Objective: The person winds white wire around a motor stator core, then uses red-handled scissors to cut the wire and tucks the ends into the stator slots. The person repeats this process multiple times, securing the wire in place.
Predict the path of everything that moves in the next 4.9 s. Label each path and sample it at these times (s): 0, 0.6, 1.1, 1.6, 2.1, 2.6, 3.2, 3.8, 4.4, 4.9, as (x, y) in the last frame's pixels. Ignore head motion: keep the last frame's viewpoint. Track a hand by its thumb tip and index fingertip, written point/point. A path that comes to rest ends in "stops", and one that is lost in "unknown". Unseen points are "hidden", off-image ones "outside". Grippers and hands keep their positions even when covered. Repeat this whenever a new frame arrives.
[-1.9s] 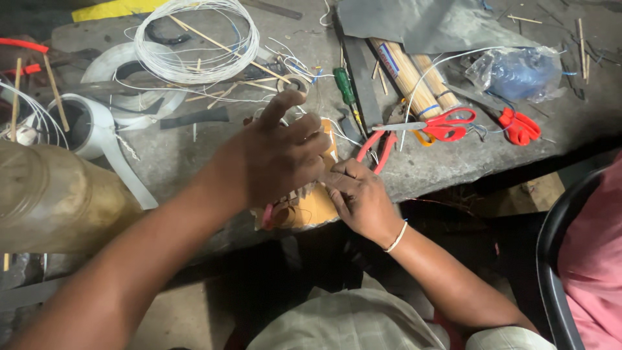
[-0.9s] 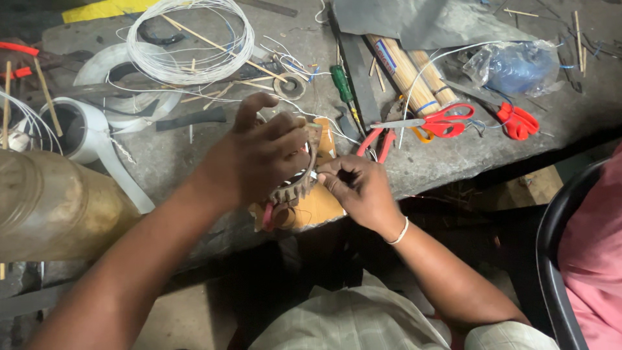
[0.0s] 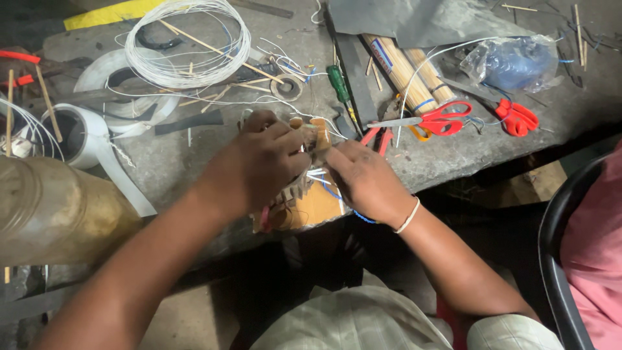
motor stator with copper windings: (286, 175) (286, 176) (285, 176) (287, 175) (287, 176) (286, 179) (275, 166) stops
left hand: (292, 167)/(297, 166) (291, 166)/(291, 169) (304, 162)/(301, 163) (281, 155)/(286, 157) (300, 156)/(300, 156) (299, 157)/(295, 161) (272, 131)/(285, 123) (273, 131)/(276, 129) (279, 127)/(292, 127) (255, 139)/(276, 125)
right hand: (330, 174)/(325, 160) (341, 183)/(324, 170) (323, 182)/(324, 170) (328, 182)/(324, 172) (341, 184)/(329, 173) (352, 182)/(342, 174) (330, 181)/(330, 172) (327, 186)/(321, 170) (321, 183)/(320, 172) (328, 189)/(331, 176)

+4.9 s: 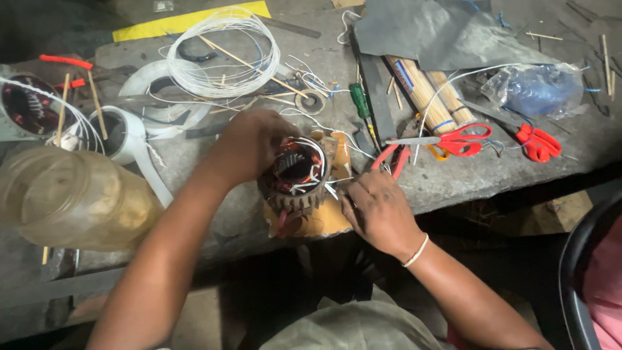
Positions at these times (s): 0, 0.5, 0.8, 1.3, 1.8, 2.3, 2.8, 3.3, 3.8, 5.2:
left hand: (277, 148)/(298, 136) (283, 147)/(306, 144) (298, 160)/(314, 146) (296, 169)/(310, 160) (299, 171)/(314, 158) (301, 171)/(312, 159) (295, 161)/(316, 146) (302, 163)/(313, 144) (297, 166)/(312, 147) (281, 145)/(283, 139)
right hand: (343, 201)/(347, 189) (353, 205)/(356, 197) (351, 209)/(355, 202) (354, 206)/(359, 201) (396, 166)/(391, 154) (352, 151)/(351, 150) (333, 152)/(331, 149) (322, 142)/(319, 132) (311, 144)/(307, 121) (315, 148)/(318, 143)

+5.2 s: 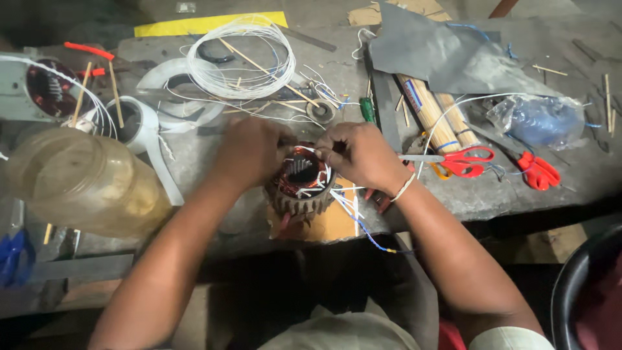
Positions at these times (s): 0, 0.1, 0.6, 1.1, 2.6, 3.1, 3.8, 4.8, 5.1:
motor stator with copper windings: (302, 179) (302, 179) (303, 180) (305, 180) (300, 177) (309, 184) (315, 195) stops
orange-brown cardboard piece: (326, 218) (326, 218) (326, 218) (326, 218) (317, 212) (327, 222) (343, 209) stops
red-handled scissors with silver blades: (448, 159) (448, 159) (448, 159) (448, 159) (448, 159) (448, 159) (445, 163) (486, 225) (431, 198)
long white wire sleeve: (455, 103) (455, 103) (455, 103) (455, 103) (455, 103) (455, 103) (455, 103) (477, 117) (492, 115)
left hand: (289, 150)/(292, 144) (290, 144)/(296, 144) (297, 159)/(297, 148) (294, 154)/(296, 146) (260, 139)/(291, 135) (275, 176)/(277, 159) (217, 96)/(219, 87) (412, 136)/(408, 133) (419, 131)/(428, 129)
right hand: (323, 156)/(326, 151) (324, 156)/(323, 147) (319, 152)/(317, 142) (316, 150)/(313, 149) (336, 213)/(361, 174) (409, 172)/(392, 143) (485, 168)/(485, 160) (491, 251)/(463, 234) (449, 223)/(421, 218)

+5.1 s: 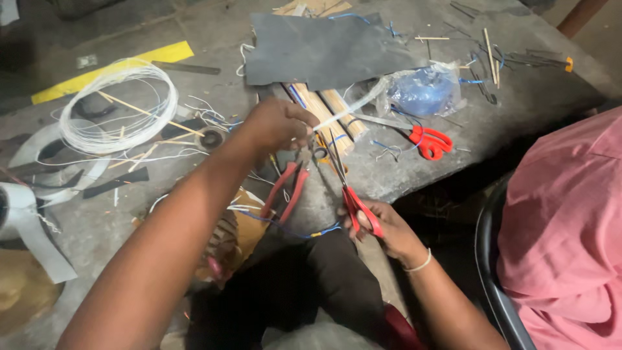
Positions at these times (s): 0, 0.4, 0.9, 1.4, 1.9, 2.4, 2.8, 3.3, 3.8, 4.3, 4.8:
red-handled scissors with silver blades: (348, 192) (325, 169) (333, 165) (308, 170) stops
long white wire sleeve: (355, 105) (342, 129) (229, 163) stops
short white wire sleeve piece: hidden hidden (257, 164) (313, 154) (323, 159) (329, 164) (323, 146) (273, 52) (278, 56) (261, 60) (251, 74)
left hand: (307, 134)/(317, 129) (303, 144)/(297, 123) (244, 151)/(248, 139) (195, 189)/(196, 193) (167, 139)/(171, 130) (229, 192)/(246, 179) (224, 153)/(233, 146) (238, 119)/(239, 107) (240, 113)/(246, 110) (235, 133)/(215, 94) (226, 146)/(230, 145)
right hand: (361, 215)/(344, 214) (335, 196)/(325, 198) (346, 166)/(345, 154) (296, 175)/(296, 173) (309, 179)/(310, 181) (317, 186)/(318, 187) (306, 168)/(308, 173) (255, 85)/(251, 89) (258, 89)/(254, 87) (247, 103)/(250, 110) (236, 116)/(238, 116)

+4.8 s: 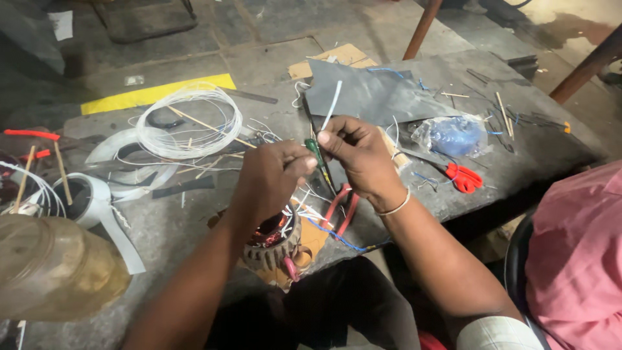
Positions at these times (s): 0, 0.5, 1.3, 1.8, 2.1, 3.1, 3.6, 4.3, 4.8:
motor stator with copper windings: (272, 235) (272, 235) (272, 235) (272, 235) (272, 235) (269, 229) (264, 225) stops
short white wire sleeve piece: (332, 104) (322, 122) (310, 143) (293, 193) (294, 191) (279, 188) (293, 193) stops
left hand: (312, 159)/(311, 160) (312, 184)/(307, 163) (300, 191)/(297, 170) (264, 187)/(263, 173) (232, 200)/(231, 189) (253, 187)/(252, 180) (189, 248)/(190, 241) (192, 251)/(195, 249) (193, 254)/(198, 249)
right hand: (323, 136)/(322, 136) (315, 152)/(318, 151) (306, 168)/(311, 169) (291, 212)/(292, 210) (296, 206)/(299, 208) (290, 204)/(287, 196) (426, 226)/(429, 219) (408, 225)/(411, 218) (403, 229)/(404, 223)

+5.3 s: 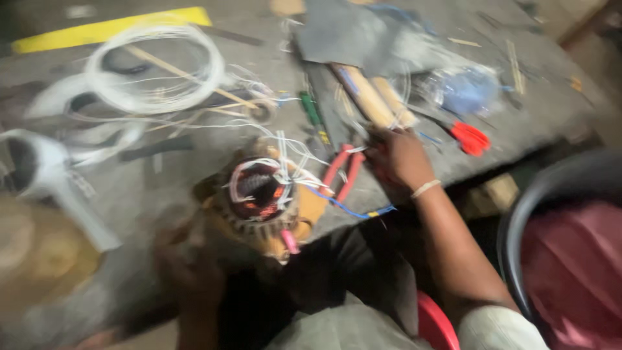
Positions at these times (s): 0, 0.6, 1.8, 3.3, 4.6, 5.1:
motor stator with copper windings: (260, 194) (262, 195) (242, 173) (250, 173) (254, 169) (252, 167)
orange-brown cardboard piece: (298, 208) (298, 208) (267, 217) (282, 216) (268, 221) (268, 221)
red-handled scissors with silver blades: (381, 160) (391, 133) (316, 165) (397, 213) (315, 140) (293, 163)
left hand: (202, 232)/(187, 221) (315, 248)/(241, 229) (189, 212)/(178, 191) (266, 192)/(268, 167) (271, 196)/(276, 190) (276, 194)/(276, 189)
right hand: (372, 151)/(373, 132) (380, 126)/(389, 116) (289, 139)/(280, 137) (397, 184)/(383, 171) (314, 173)/(315, 151) (292, 198)/(288, 180)

